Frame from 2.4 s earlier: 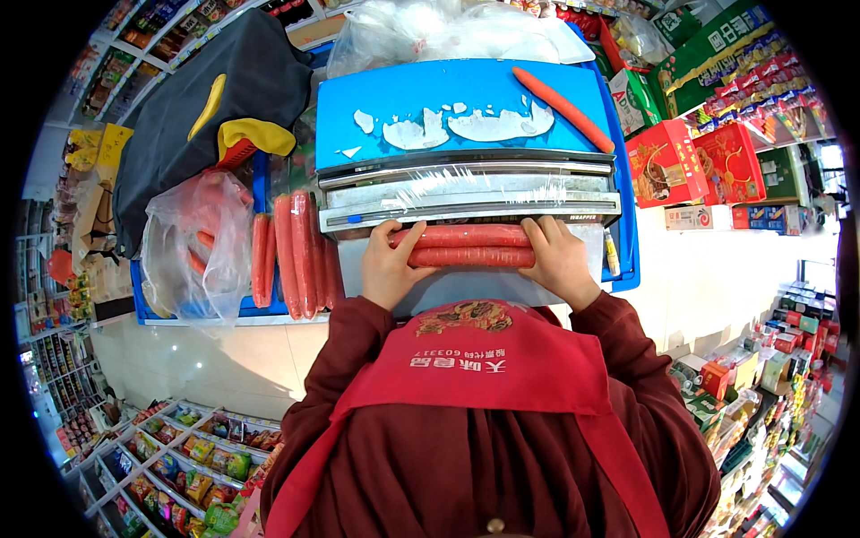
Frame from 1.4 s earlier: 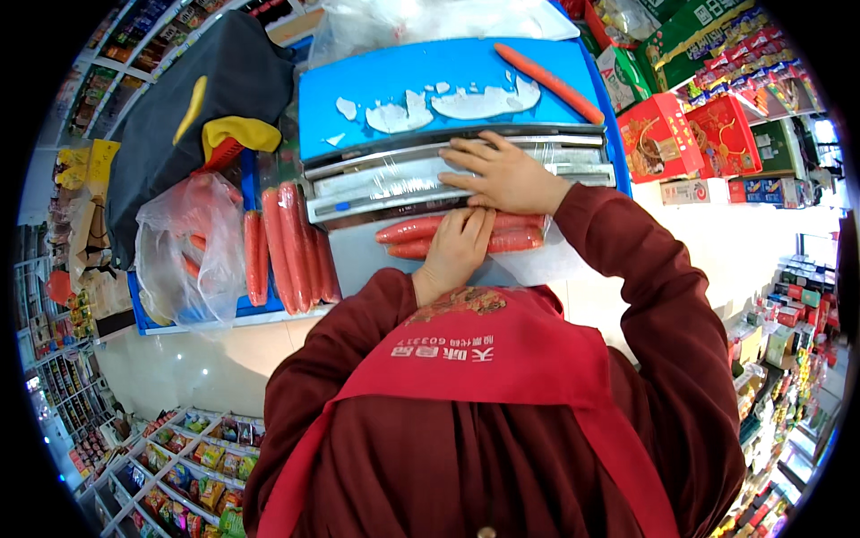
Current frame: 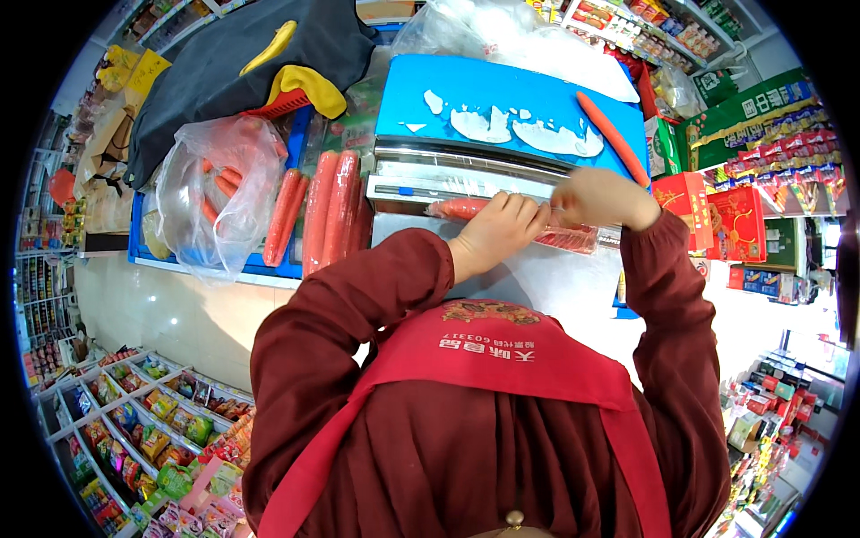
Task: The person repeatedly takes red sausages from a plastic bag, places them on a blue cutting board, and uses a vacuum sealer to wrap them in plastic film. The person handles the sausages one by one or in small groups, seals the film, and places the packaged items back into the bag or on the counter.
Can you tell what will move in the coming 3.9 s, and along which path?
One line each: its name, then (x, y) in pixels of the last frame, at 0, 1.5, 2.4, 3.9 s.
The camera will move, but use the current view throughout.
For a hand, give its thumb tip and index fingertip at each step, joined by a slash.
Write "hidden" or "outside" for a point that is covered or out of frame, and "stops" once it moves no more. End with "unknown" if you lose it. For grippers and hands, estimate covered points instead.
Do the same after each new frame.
film-wrapped pair of red carrots: (515, 222) (546, 203) (526, 216) (555, 244)
left hand: (520, 222)/(541, 203) (549, 243)/(538, 185) (523, 266)/(531, 225) (548, 281)/(540, 264)
right hand: (554, 219)/(566, 204) (558, 199)/(534, 188) (519, 242)/(522, 199) (579, 187)/(554, 192)

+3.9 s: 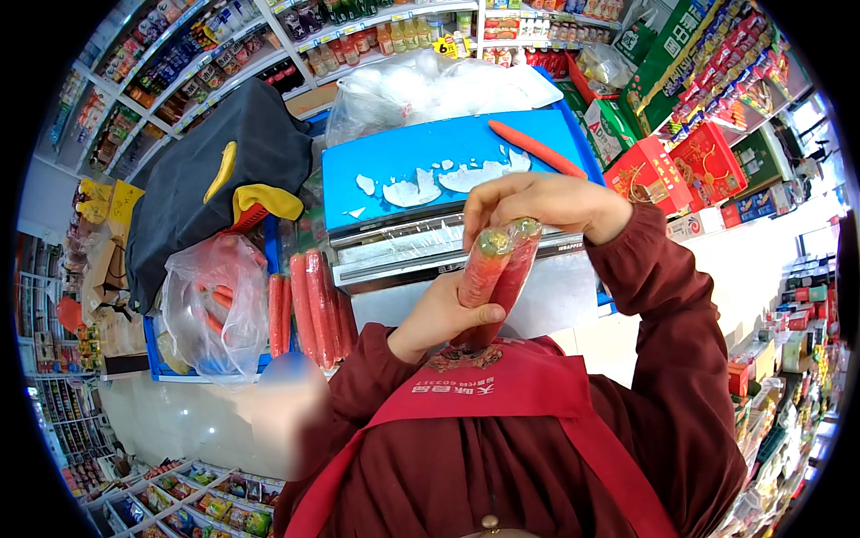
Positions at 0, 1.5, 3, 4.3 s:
film-wrapped pair of red carrots: (493, 280) (451, 283) (467, 271) (405, 296)
left hand: (502, 313)/(497, 298) (428, 284)/(449, 230) (436, 244)/(470, 233) (420, 384)/(418, 362)
right hand: (487, 225)/(470, 236) (437, 217)/(439, 208) (453, 180)/(427, 193) (379, 360)/(368, 339)

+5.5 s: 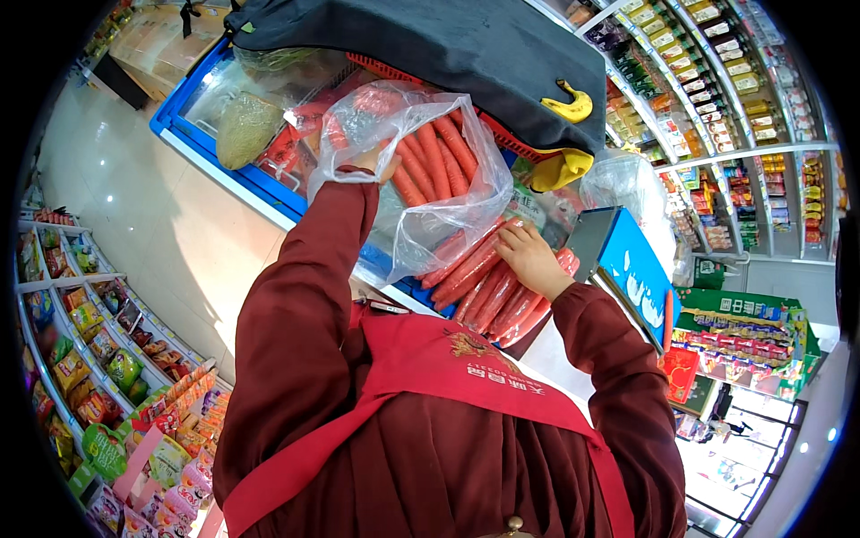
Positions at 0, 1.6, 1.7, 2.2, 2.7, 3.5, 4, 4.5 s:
film-wrapped pair of red carrots: (477, 265) (462, 281) stops
orange carrot with greenish top: hidden hidden hidden hidden (376, 164) (406, 226) (458, 334) (372, 357)
pair of long unwrapped red carrots: hidden hidden hidden hidden (432, 143) (446, 145) (570, 168) (617, 276)
left hand: (395, 156)/(385, 147) (396, 178)/(379, 146) (394, 189)/(398, 172) (394, 194)/(396, 189) (384, 186)/(383, 168) (406, 201)/(432, 203) (457, 342)/(474, 315) (366, 365)/(372, 336)
right hand: (508, 257)/(498, 246) (417, 166)/(436, 115) (416, 168)/(434, 120) (420, 171)/(441, 122) (421, 175)/(436, 126) (442, 150)/(461, 111) (593, 178)/(595, 114) (642, 289)/(646, 229)

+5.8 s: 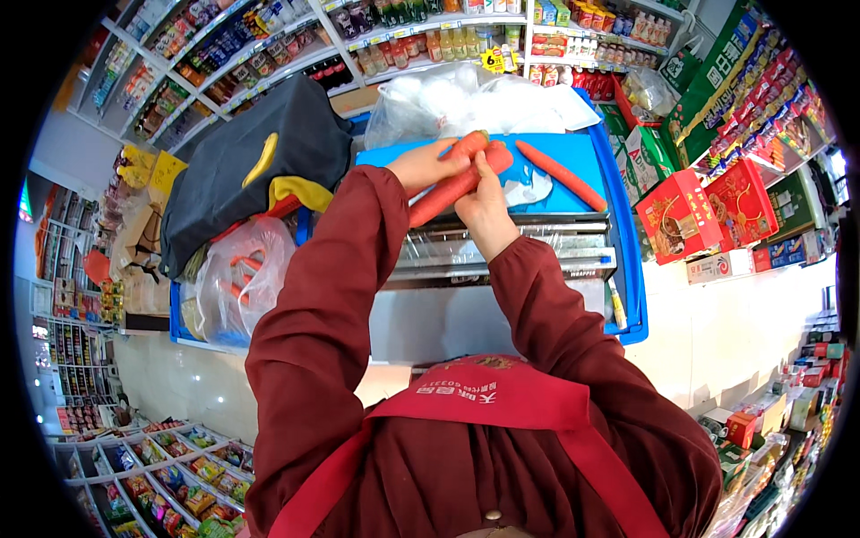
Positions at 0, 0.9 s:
orange carrot with greenish top: (450, 157) (465, 191)
pair of long unwrapped red carrots: (454, 186) (468, 208)
left hand: (466, 173)/(463, 144) (460, 216)/(475, 169)
right hand: (479, 150)/(468, 149) (528, 177)/(523, 174)

